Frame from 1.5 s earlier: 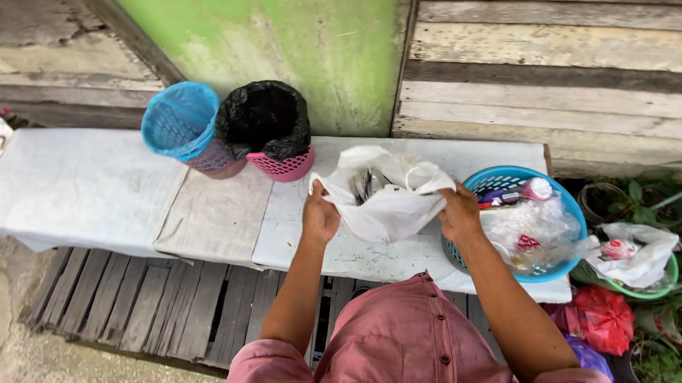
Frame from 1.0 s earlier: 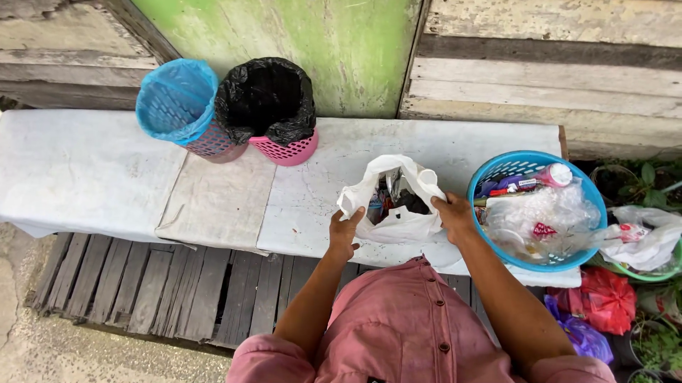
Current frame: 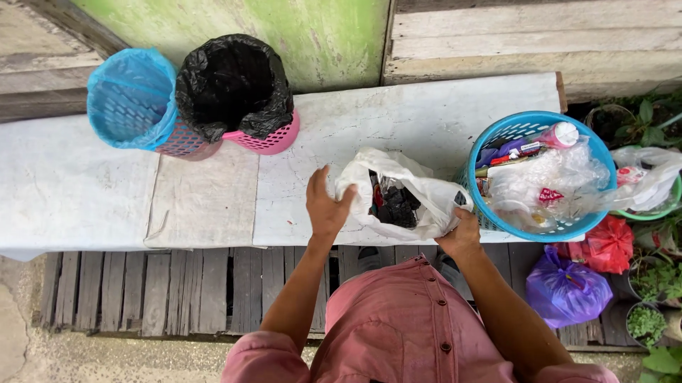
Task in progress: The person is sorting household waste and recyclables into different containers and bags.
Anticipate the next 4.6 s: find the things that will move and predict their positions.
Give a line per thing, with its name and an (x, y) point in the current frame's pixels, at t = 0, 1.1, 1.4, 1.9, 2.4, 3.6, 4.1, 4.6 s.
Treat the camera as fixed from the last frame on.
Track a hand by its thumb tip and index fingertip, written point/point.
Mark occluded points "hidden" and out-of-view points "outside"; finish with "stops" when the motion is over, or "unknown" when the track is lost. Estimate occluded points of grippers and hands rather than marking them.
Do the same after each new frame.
white plastic bag: (401, 196) (380, 198) (376, 189) (396, 176) (396, 188) (404, 183) (390, 170) (390, 170)
left hand: (352, 188)/(323, 169) (345, 153)/(350, 158) (347, 153)/(351, 153) (376, 175)/(339, 157) (352, 200)/(352, 193) (365, 185)/(380, 146) (444, 169)/(442, 153) (508, 152)/(502, 155)
right hand: (457, 209)/(444, 203) (409, 188)/(412, 195) (428, 162)/(421, 161) (427, 187)/(451, 190) (444, 199)/(434, 193) (404, 214)/(418, 175) (496, 187)/(496, 178) (606, 169)/(600, 162)

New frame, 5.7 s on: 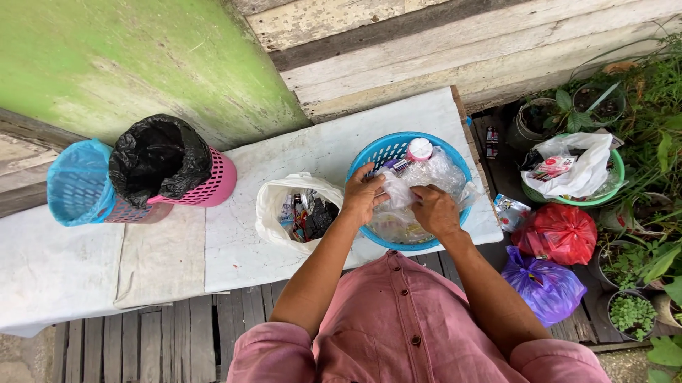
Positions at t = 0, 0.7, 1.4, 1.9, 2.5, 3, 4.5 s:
white plastic bag: (297, 213) (302, 222) (284, 236) (269, 236) (251, 235) (260, 230) (260, 230)
small crumpled translucent plastic bag: (397, 191) (313, 191) (253, 232) (263, 243) hidden hidden hidden
clear plastic wrapper with red label: (450, 187) (424, 206) (424, 206) (424, 206) (424, 206) (406, 212) (375, 201)
left hand: (382, 177)/(373, 165) (289, 196)/(298, 198) (245, 275)/(251, 268) (239, 278)/(242, 275) (268, 251)/(272, 245) (344, 204)/(351, 203) (299, 176)/(317, 171)
right hand: (414, 207)/(413, 189) (320, 210)/(319, 196) (267, 238)/(266, 230) (276, 261)/(271, 237) (293, 225)/(293, 217) (395, 203)/(395, 197) (376, 207)/(375, 196)

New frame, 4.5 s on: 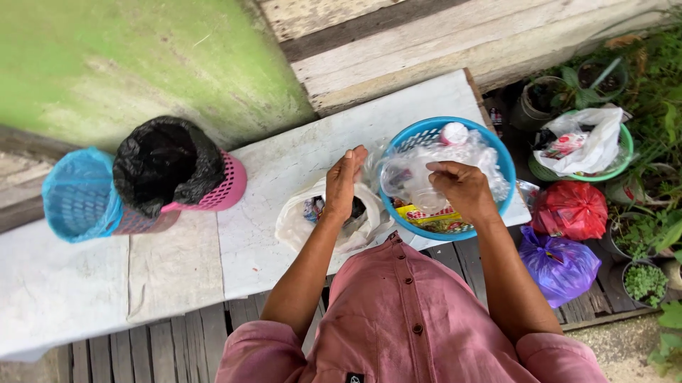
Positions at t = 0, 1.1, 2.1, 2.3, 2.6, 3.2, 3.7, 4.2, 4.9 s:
white plastic bag: (323, 217) (303, 224) (307, 213) (307, 223) (314, 217) (318, 218) (326, 223) (323, 225) (326, 219)
clear plastic wrapper with red label: (413, 179) (322, 213) (320, 217) (311, 228) (310, 216) (321, 214) (310, 211) stops
left hand: (350, 154)/(362, 149) (291, 201)/(285, 191) (273, 253)/(272, 222) (276, 253)/(270, 215) (294, 247)/(287, 226) (297, 223)/(307, 206) (312, 195)/(319, 190) (308, 165)/(311, 165) (287, 236)/(276, 204)
right hand: (432, 179)/(428, 169) (328, 227)/(329, 207) (322, 226)/(320, 203) (322, 259)/(315, 228) (320, 251)/(318, 224) (339, 232)/(339, 218) (359, 233)/(368, 234) (364, 245)/(363, 247) (376, 236)/(380, 215)

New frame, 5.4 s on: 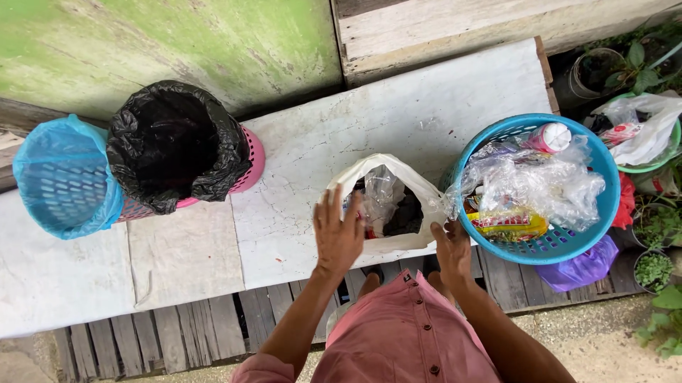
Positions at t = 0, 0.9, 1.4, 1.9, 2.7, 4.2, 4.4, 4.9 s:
white plastic bag: (386, 204) (377, 201) (378, 197) (378, 197) (378, 197) (378, 197) (378, 197) (376, 215)
clear plastic wrapper with red label: (379, 200) (378, 197) (374, 174) (374, 174) (374, 174) hidden hidden hidden
crumpled clear bubble wrap: (535, 187) (535, 187) (535, 187) (555, 157) (547, 162) (387, 213) (385, 222) (346, 225)
left hand: (359, 219)/(356, 195) (364, 229)/(363, 190) (429, 206)/(423, 190) (520, 171)/(500, 158) (541, 167)/(528, 151) (379, 235)/(378, 208) (372, 238)/(377, 213) (320, 237)/(301, 222)
right hand: (432, 238)/(445, 221) (395, 223)/(404, 182) (472, 210)/(471, 192) (599, 164)/(623, 144) (567, 184)/(577, 166) (399, 190)/(405, 167) (382, 202)/(377, 175) (363, 251)/(349, 224)

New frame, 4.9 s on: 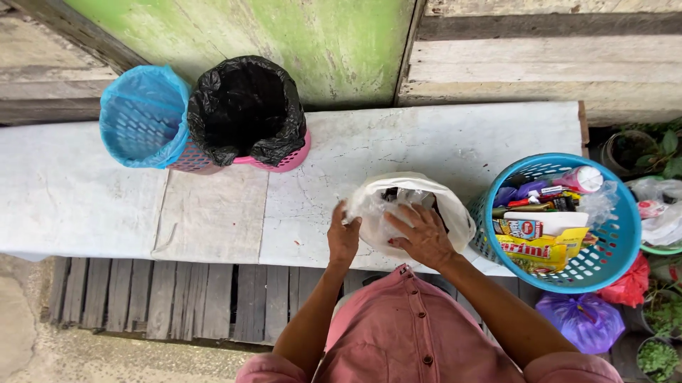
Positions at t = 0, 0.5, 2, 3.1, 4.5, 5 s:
white plastic bag: (409, 216) (412, 219) (408, 219) (413, 202) stops
crumpled clear bubble wrap: (386, 213) (407, 221) (409, 223) (427, 204) stops
yellow Sarimi noodle packet: (530, 253) (530, 253) (530, 253) (559, 226) (546, 207) (430, 224)
left hand: (360, 218)/(345, 200) (356, 222)/(349, 204) (360, 221)/(356, 205) (569, 216)/(560, 209) (555, 174)/(554, 157) (431, 202)/(432, 191)
right hand: (397, 240)/(391, 211) (388, 243)/(376, 224) (391, 251)/(386, 243) (623, 213)/(619, 207) (622, 206)/(615, 197) (467, 219)/(465, 212)

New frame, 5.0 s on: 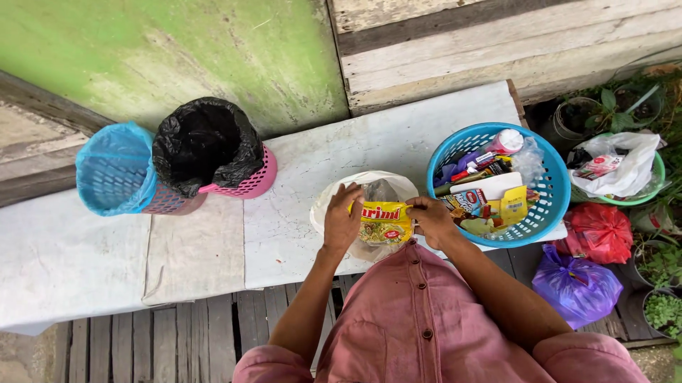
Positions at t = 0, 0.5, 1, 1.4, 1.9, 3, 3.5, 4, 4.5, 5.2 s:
yellow Sarimi noodle packet: (382, 221) (370, 209) (373, 200) (377, 194) (383, 193) (383, 193) (383, 193) (383, 193) hidden hidden
bunch of snack wrappers and flattened yellow carton: (486, 202) (486, 202) (486, 202) (486, 202) (484, 189) (480, 184) (485, 174) (488, 170) (422, 185) (371, 228)
left hand: (363, 199)/(363, 190) (365, 231)/(365, 214) (372, 216)/(378, 198) (403, 198)/(398, 185) (476, 192)/(480, 179) (485, 202)/(491, 189) (489, 180)/(483, 173) (496, 161)/(492, 158) (415, 178)/(398, 157) (335, 225)/(338, 217)
right hand: (407, 210)/(406, 204) (399, 211)/(398, 204) (408, 219)/(406, 215) (458, 197)/(453, 192) (527, 180)/(536, 165) (540, 187)/(542, 169) (547, 180)/(562, 163) (547, 175)/(547, 160) (463, 185)/(460, 173) (390, 221)/(384, 212)

